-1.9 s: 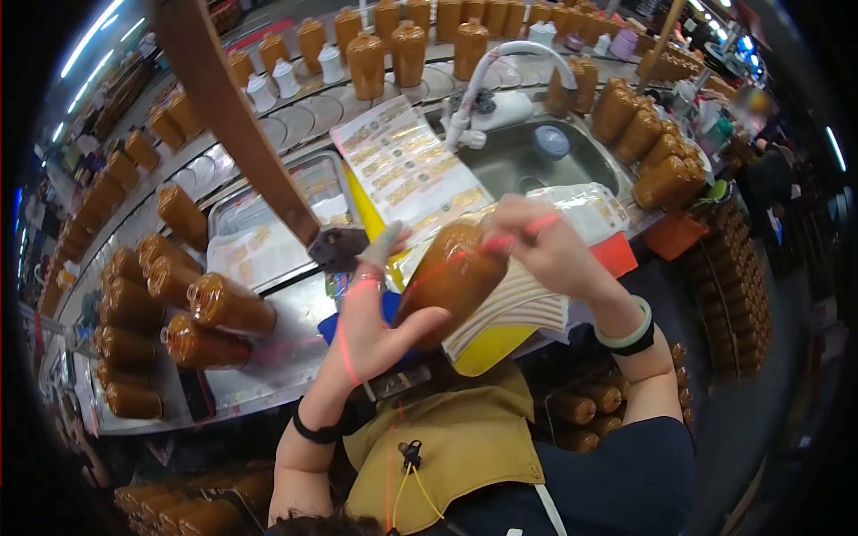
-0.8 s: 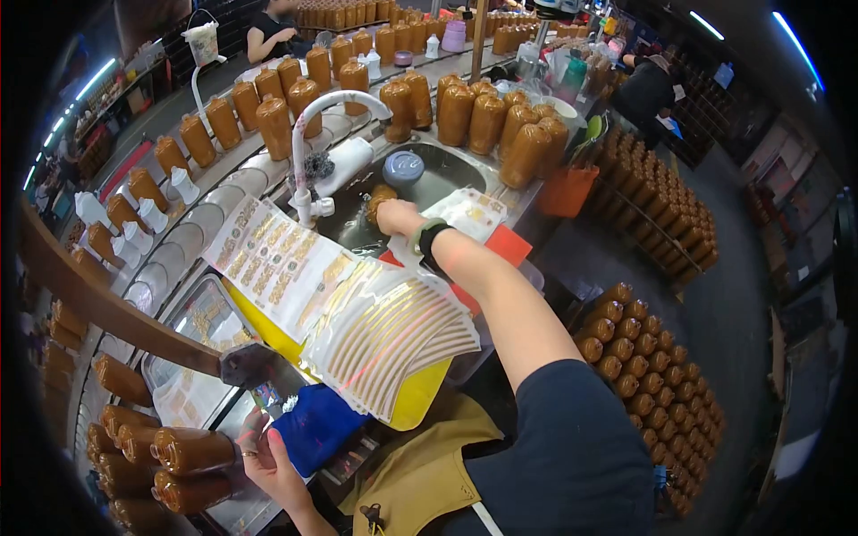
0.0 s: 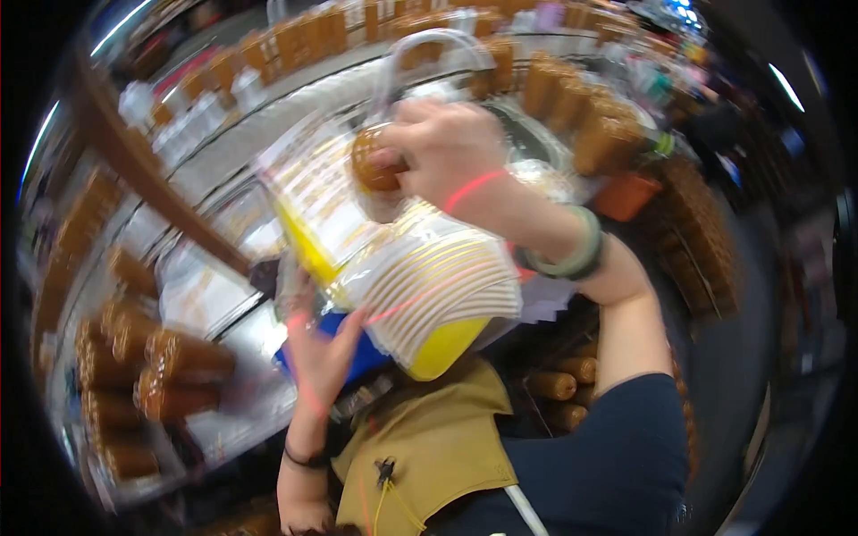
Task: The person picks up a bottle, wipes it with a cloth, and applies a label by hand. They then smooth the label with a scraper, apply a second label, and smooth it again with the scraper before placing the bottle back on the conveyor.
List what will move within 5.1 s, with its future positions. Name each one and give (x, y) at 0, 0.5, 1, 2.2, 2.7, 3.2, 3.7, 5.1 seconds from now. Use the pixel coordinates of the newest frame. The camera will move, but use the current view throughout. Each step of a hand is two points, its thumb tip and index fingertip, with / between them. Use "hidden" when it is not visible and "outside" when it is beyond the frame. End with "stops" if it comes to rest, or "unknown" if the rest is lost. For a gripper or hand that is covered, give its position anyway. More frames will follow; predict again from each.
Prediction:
brown glazed bottle: (379, 167) (268, 301) (301, 329) stops
thin gold strip decal: hidden hidden hidden (347, 258) (336, 375) (324, 397) (332, 381) (335, 381)
small dark scraper: hidden hidden hidden (378, 249) (378, 353) (361, 378) (369, 363) (369, 361)
left hand: (363, 313)/(305, 262) (318, 329)/(225, 297) (298, 337)/(295, 325) (330, 377)/(279, 348) (338, 377)/(277, 347) (294, 386)/(280, 352) (321, 384)/(283, 354) (331, 386)/(317, 384)
right hand: (396, 163)/(396, 156) (290, 267)/(274, 228) (305, 320)/(305, 283) (355, 260)/(363, 255) (349, 370)/(352, 363) (333, 395)/(336, 389) (341, 375)/(349, 369) (343, 373)/(353, 367)

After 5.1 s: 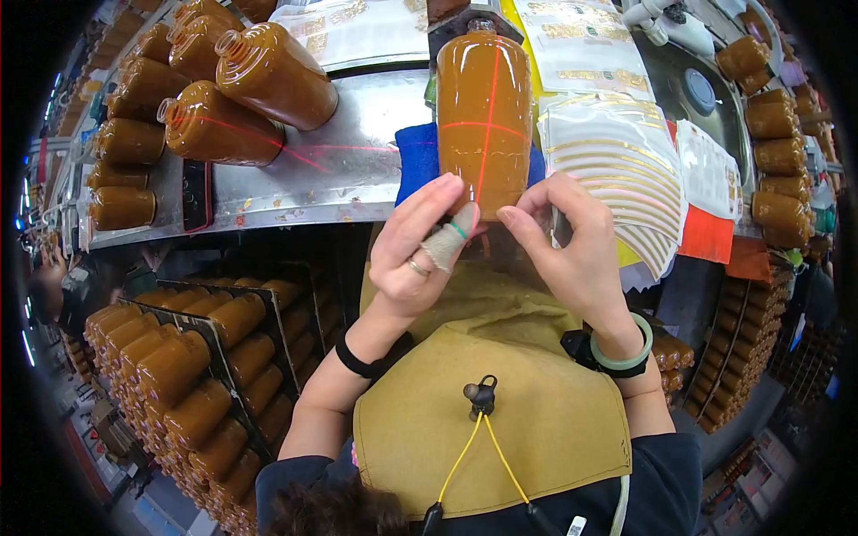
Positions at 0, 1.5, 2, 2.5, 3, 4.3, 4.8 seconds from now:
thin gold strip decal: (488, 218) (508, 214) (507, 216) (503, 215) (501, 215) (502, 216) (486, 218)
small dark scraper: (558, 225) (582, 218) (581, 216) (582, 220) (578, 217) (567, 214) (559, 205)
left hand: (471, 219)/(464, 207) (466, 211)/(459, 201) (469, 209)/(465, 200) (459, 208)/(455, 194) (463, 209)/(451, 191) (472, 210)/(471, 205) (464, 210)/(447, 180)
right hand: (509, 216)/(528, 217) (544, 214)/(552, 214) (543, 215)/(546, 212) (542, 217)/(543, 213) (542, 215)/(543, 212) (527, 214)/(534, 212) (511, 206)/(533, 206)

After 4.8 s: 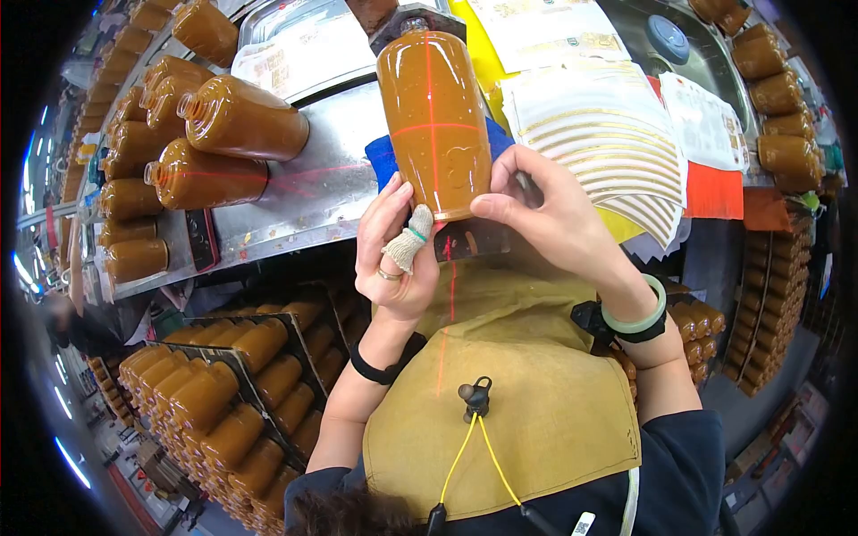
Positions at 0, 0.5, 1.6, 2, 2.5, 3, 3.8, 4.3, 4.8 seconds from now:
clear label with green logo and gold lettering: hidden hidden (536, 9) (536, 9) (536, 9) (536, 9) outside outside (625, 33)
left hand: (432, 212)/(404, 188) (431, 211)/(407, 188) (458, 202)/(398, 129) (446, 206)/(387, 135) (453, 214)/(395, 145) (445, 208)/(392, 134) stops
right hand: (477, 201)/(501, 196) (480, 201)/(495, 195) (559, 12)/(552, 3) outside (571, 21)/outside (639, 25)/(636, 31) outside outside (633, 51)/(628, 47)

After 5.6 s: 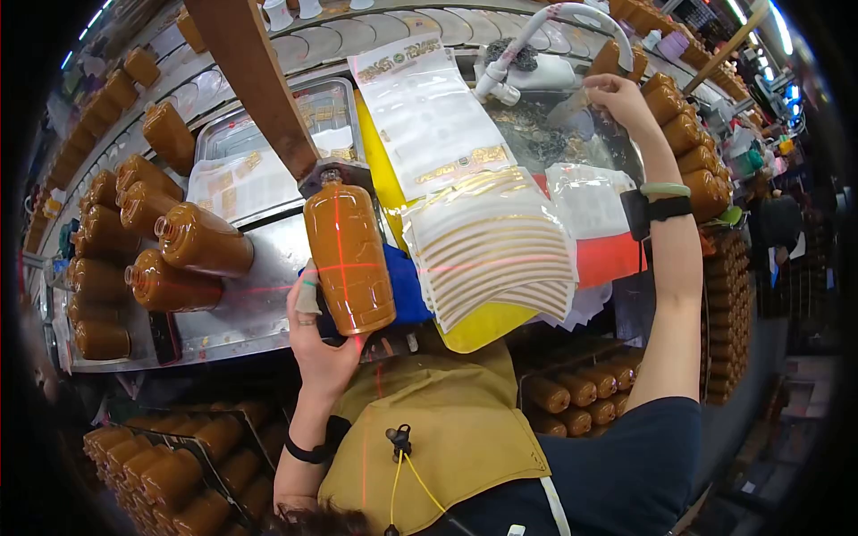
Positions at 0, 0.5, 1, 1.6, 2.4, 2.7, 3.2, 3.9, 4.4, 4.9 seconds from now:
brown glazed bottle: (349, 257) (348, 256) (343, 267) (343, 267) (343, 267) (343, 267) (343, 267) (347, 260) (350, 288) (350, 288)
clear label with green logo and gold lettering: (568, 110) (490, 150) (416, 212) (401, 232) (359, 288) (357, 291) (414, 216) (518, 124) (425, 208) (403, 229)
small dark scraper: hidden hidden (494, 180) (476, 194) (435, 259) (428, 278) hidden hidden (492, 177) (467, 217)
left hand: (367, 317)/(316, 268) (363, 318)/(314, 265) (389, 287)/(331, 196) (375, 264)/(376, 214) (345, 306)/(340, 255) (342, 301)/(343, 255) (304, 279)/(305, 238) (373, 328)/(326, 252) (419, 218)/(415, 175) (388, 233)/(394, 195)
right hand: (589, 94)/(584, 86) (521, 110)/(513, 101) (421, 184)/(414, 160) (421, 227)/(411, 195) (390, 278)/(385, 272) (386, 282)/(377, 272) (435, 222)/(433, 217) (534, 126)/(548, 133) (439, 202)/(446, 198) (417, 239)/(405, 222)

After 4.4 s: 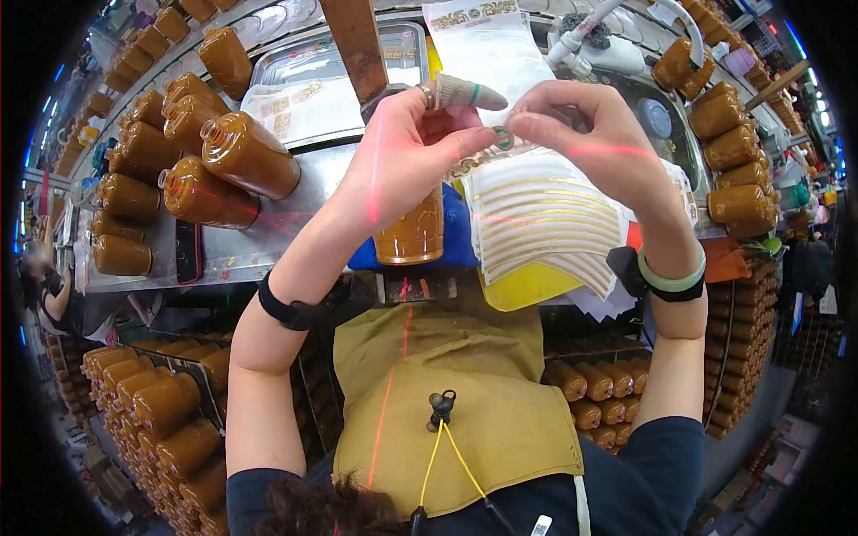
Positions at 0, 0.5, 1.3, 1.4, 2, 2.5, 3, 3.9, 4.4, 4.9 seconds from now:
brown glazed bottle: (409, 201) (409, 201) (401, 186) stops
clear label with green logo and gold lettering: (499, 138) (472, 155) (462, 201) (461, 202) (402, 234) (411, 227) stops
small dark scraper: (570, 121) (542, 152) (541, 200) (537, 201) (485, 242) (481, 236) stops
left hand: (496, 142)/(494, 104) (459, 153)/(471, 118) (423, 257)/(379, 168) (418, 252)/(373, 167) (368, 236)/(374, 194) (383, 228)/(373, 202) (372, 227)/(365, 201) stops
right hand: (516, 133)/(520, 135) (489, 163)/(476, 149) (487, 198)/(484, 198) (485, 202)/(483, 202) (433, 234)/(426, 233) (437, 230)/(443, 231) (442, 221)/(445, 225) stops

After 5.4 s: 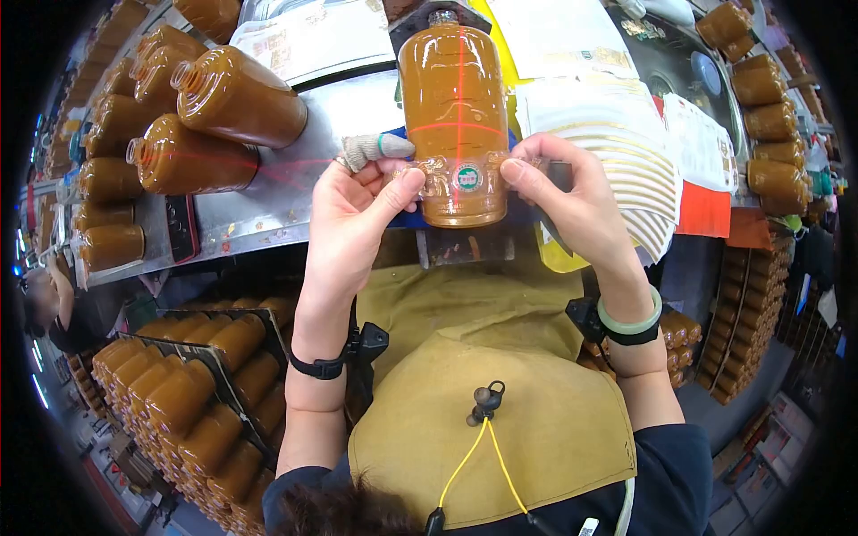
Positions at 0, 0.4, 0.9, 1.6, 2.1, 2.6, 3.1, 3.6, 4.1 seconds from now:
left hand: (416, 177)/(407, 147) (410, 183)/(405, 148) (414, 175)/(408, 143) (417, 177)/(403, 140) (413, 173)/(407, 141) (418, 175)/(405, 137) (405, 177)/(391, 137) stops

